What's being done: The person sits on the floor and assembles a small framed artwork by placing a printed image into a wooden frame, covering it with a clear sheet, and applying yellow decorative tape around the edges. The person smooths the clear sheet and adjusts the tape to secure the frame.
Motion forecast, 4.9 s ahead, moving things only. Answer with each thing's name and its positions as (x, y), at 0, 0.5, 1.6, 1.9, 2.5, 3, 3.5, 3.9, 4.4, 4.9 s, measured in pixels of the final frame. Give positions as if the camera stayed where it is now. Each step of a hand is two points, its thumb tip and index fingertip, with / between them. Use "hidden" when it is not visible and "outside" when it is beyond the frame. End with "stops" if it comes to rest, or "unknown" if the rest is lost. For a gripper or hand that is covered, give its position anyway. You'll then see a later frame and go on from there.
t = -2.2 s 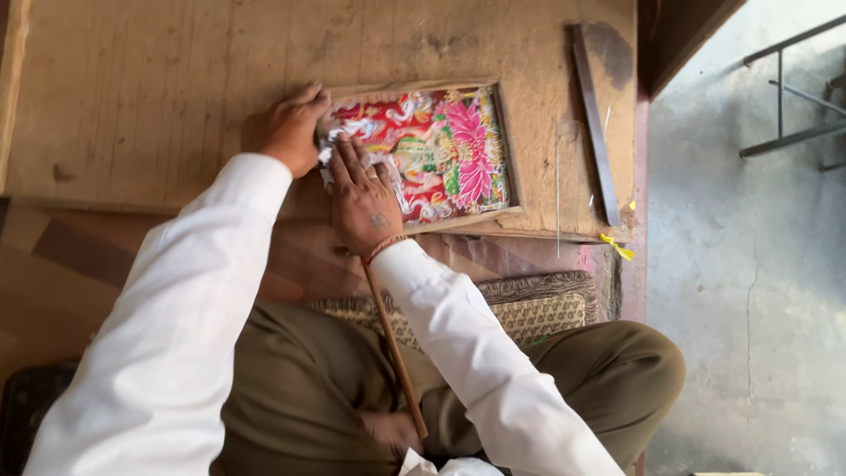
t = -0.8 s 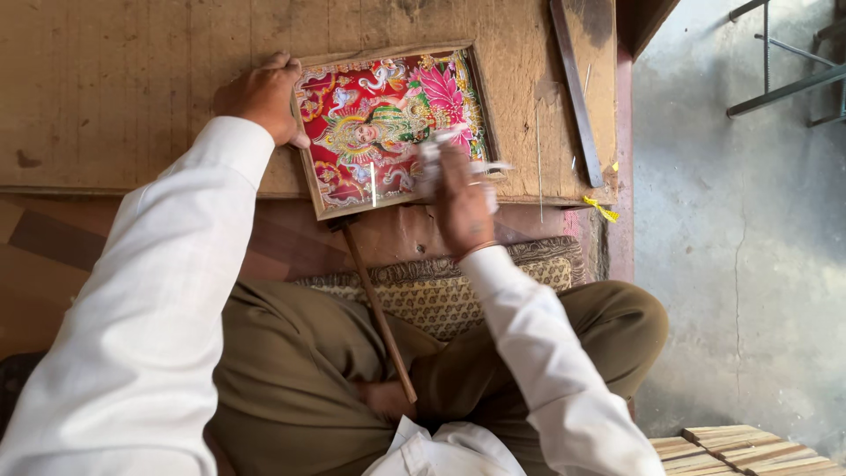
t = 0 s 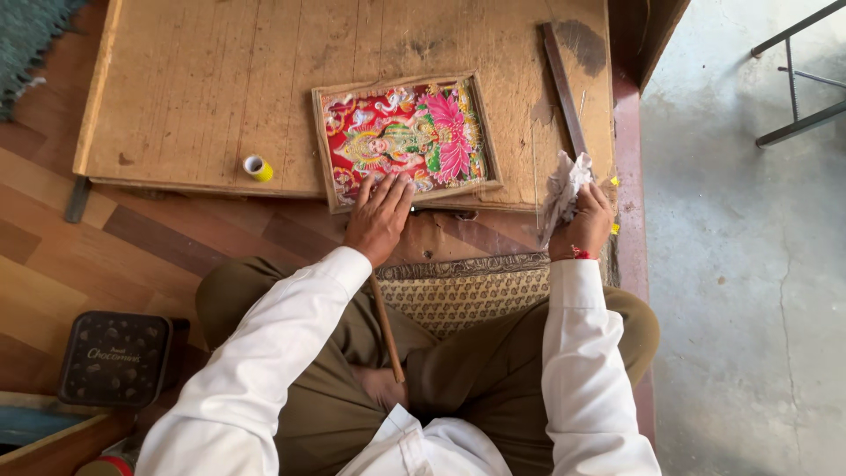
wooden framed goddess picture: (404, 141) (412, 144) (403, 136) (402, 136) (396, 134) (386, 130) stops
crumpled white wiping paper: (564, 189) (557, 181) (520, 200) (520, 197) (556, 163) (400, 148) (482, 109) (398, 150) (400, 113) (411, 132)
left hand: (401, 203)/(413, 176) (383, 19)/(384, 17) (320, 133)/(327, 83) (322, 132)/(327, 86) (333, 150)/(337, 75) (339, 154)/(340, 80) (337, 159)/(334, 81) stops
right hand: (586, 185)/(583, 169) (585, 181)/(582, 165) (494, 196)/(510, 185) (500, 193)/(507, 183) (533, 149)/(540, 139) (374, 169)/(380, 126) (423, 116)/(451, 74) (350, 163)/(357, 119) (365, 147)/(374, 109) (371, 148)/(380, 107)

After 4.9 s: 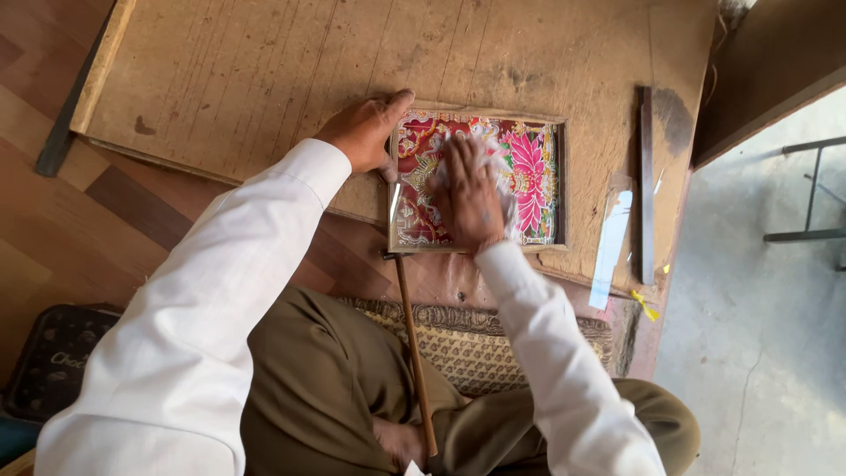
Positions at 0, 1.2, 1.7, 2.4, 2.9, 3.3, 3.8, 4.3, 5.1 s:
crumpled white wiping paper: (481, 169) (439, 163) (438, 242) (451, 186) (566, 169) (569, 249) (456, 253) (554, 270) (461, 289)
left hand: (391, 178)/(409, 90) (387, 176)/(411, 83) (391, 183)/(407, 83) (386, 178)/(408, 86) (380, 189)/(409, 108) (382, 187)/(408, 101) (380, 188)/(411, 102) (386, 185)/(416, 99) (400, 246)/(400, 219)
right hand: (433, 175)/(453, 131) (400, 185)/(397, 125) (388, 276)/(389, 223) (398, 196)/(404, 151) (512, 142)/(543, 110) (524, 233)/(558, 208) (416, 271)/(418, 230) (540, 265)/(562, 237) (541, 248)/(558, 224)

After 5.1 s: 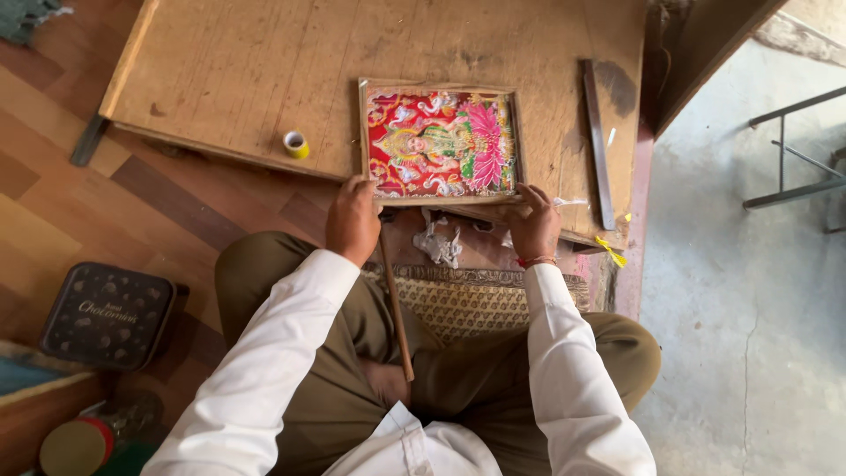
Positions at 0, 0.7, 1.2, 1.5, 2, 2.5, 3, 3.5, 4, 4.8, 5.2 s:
crumpled white wiping paper: (439, 243) (439, 243) (439, 243) (503, 253) (449, 251) stops
yellow dotted tape roll: (296, 144) (296, 144) (296, 144) (296, 144) (382, 179) (434, 249) (433, 240) (419, 220) (417, 220) (434, 219) (435, 218)
left hand: (378, 204)/(375, 179) (347, 178)/(327, 163) (327, 172)/(311, 159) (312, 163)/(283, 136) (378, 189)/(368, 175) (435, 266)/(426, 252) (418, 257)/(395, 248) (353, 217)/(325, 221) (346, 210)/(341, 200) (358, 210)/(347, 200) (357, 204)/(348, 199)
right hand: (510, 208)/(522, 183) (465, 239)/(466, 234) (475, 276)/(477, 242) (459, 257)/(485, 246) (448, 256)/(457, 231) (448, 254)/(446, 245) (478, 231)/(480, 235) (522, 220)/(521, 226) (522, 221)/(522, 224) stops

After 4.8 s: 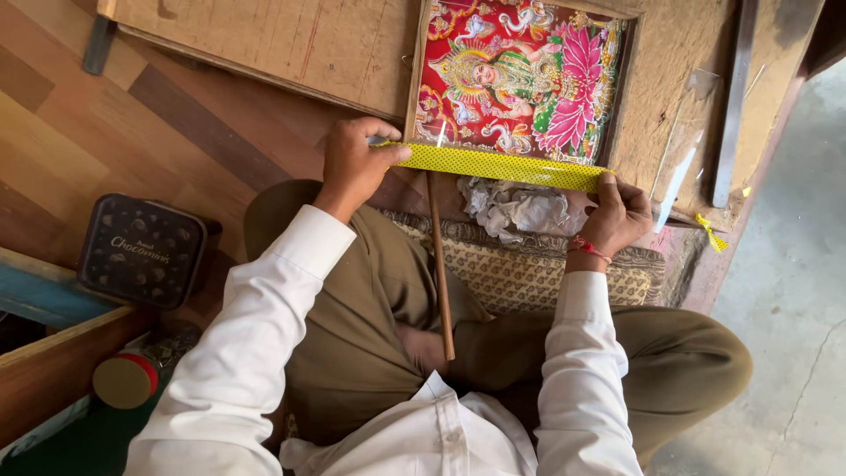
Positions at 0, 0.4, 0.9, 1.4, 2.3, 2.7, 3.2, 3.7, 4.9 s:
yellow dotted tape roll: (496, 165) (497, 165) (494, 163) (495, 160) (485, 158) (500, 163) (506, 165) (516, 165) (508, 158)
left hand: (406, 150)/(395, 136) (406, 142)/(396, 134) (406, 139)/(399, 138) (412, 137)/(406, 135) (407, 136)/(394, 119) (430, 150)/(426, 122) (445, 159)/(446, 106) (485, 164)/(447, 108) (447, 137)/(433, 86)
right hand: (611, 174)/(611, 181) (612, 174)/(611, 184) (608, 172)/(629, 173) (604, 168)/(620, 158) (545, 185)/(599, 162) (572, 170)/(603, 150) (566, 183)/(606, 140) (537, 172)/(605, 137) (593, 175)/(606, 130)

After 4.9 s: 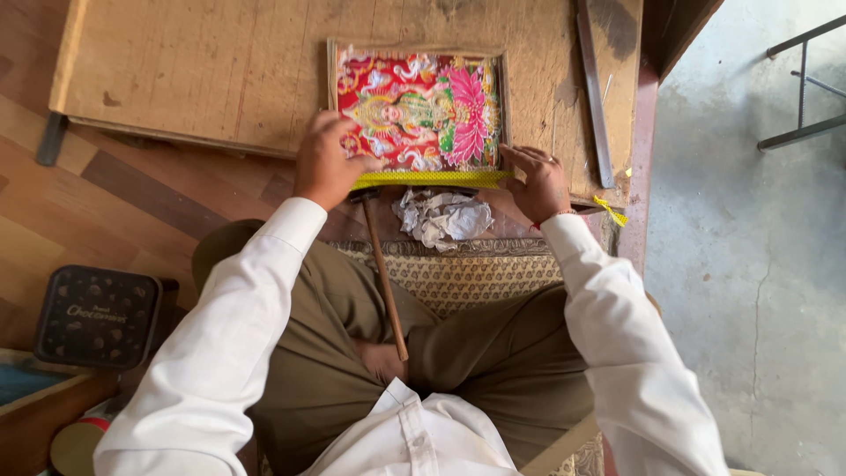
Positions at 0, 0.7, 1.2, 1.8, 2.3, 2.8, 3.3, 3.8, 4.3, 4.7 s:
wooden framed goddess picture: (416, 114) (462, 158) (442, 107) (429, 113) (424, 122) (401, 119) (418, 124) (430, 125) (411, 121) (403, 120)
yellow dotted tape roll: (430, 178) (497, 196) (486, 55) (415, 71) (416, 87) (427, 90) (457, 96) (450, 91) (437, 90) (426, 91)
left hand: (372, 169)/(352, 129) (395, 177)/(390, 175) (376, 112)/(271, 9) (354, 83)/(334, 74) (330, 58)/(334, 73) (330, 58)/(334, 72) (371, 73)/(365, 37) (481, 108)/(496, 84) (570, 114)/(560, 107) (558, 110)/(554, 101)
right hand: (505, 181)/(504, 143) (489, 181)/(489, 173) (512, 148)/(501, 115) (486, 114)/(477, 77) (470, 74)/(482, 79) (413, 106)/(409, 83) (419, 106)/(419, 74) (616, 93)/(604, 90) (591, 95)/(572, 96) (569, 93)/(571, 86)

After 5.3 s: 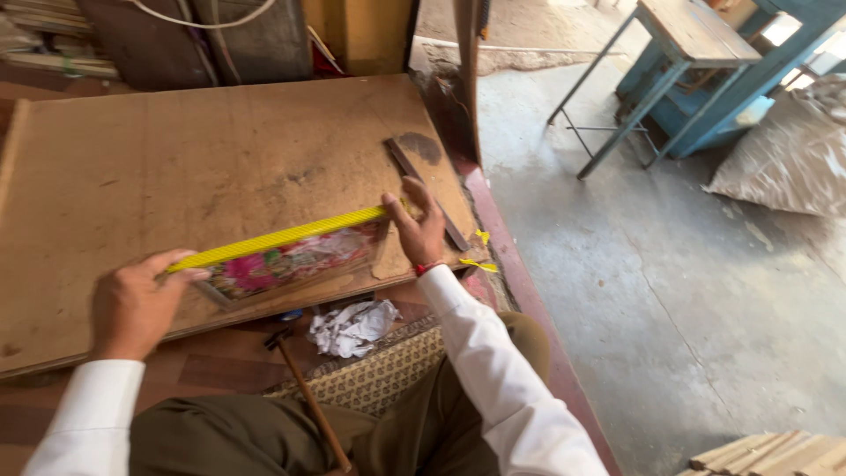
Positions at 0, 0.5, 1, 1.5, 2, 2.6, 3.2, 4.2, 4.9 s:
wooden framed goddess picture: (293, 257) (293, 256) (295, 278) (299, 257) (299, 261) (300, 259) (302, 268) stops
yellow dotted tape roll: (288, 237) (285, 210) (361, 261) (362, 250) (376, 316) (323, 335) (323, 336) (322, 333) (327, 329)
left hand: (207, 267)/(194, 253) (240, 280)/(198, 284) (264, 300)/(254, 294) (264, 281)/(245, 272) (377, 356)/(378, 345) (269, 360)/(252, 363) (266, 354)/(254, 351) (264, 343)/(256, 349) (273, 343)/(269, 348)
right hand: (388, 196)/(401, 180) (368, 231)/(370, 216) (377, 291)/(371, 293) (372, 290)/(371, 293) (370, 291)/(366, 294) (370, 287)/(369, 290) (391, 311)/(387, 291) (386, 305)/(387, 301) (327, 308)/(370, 301)

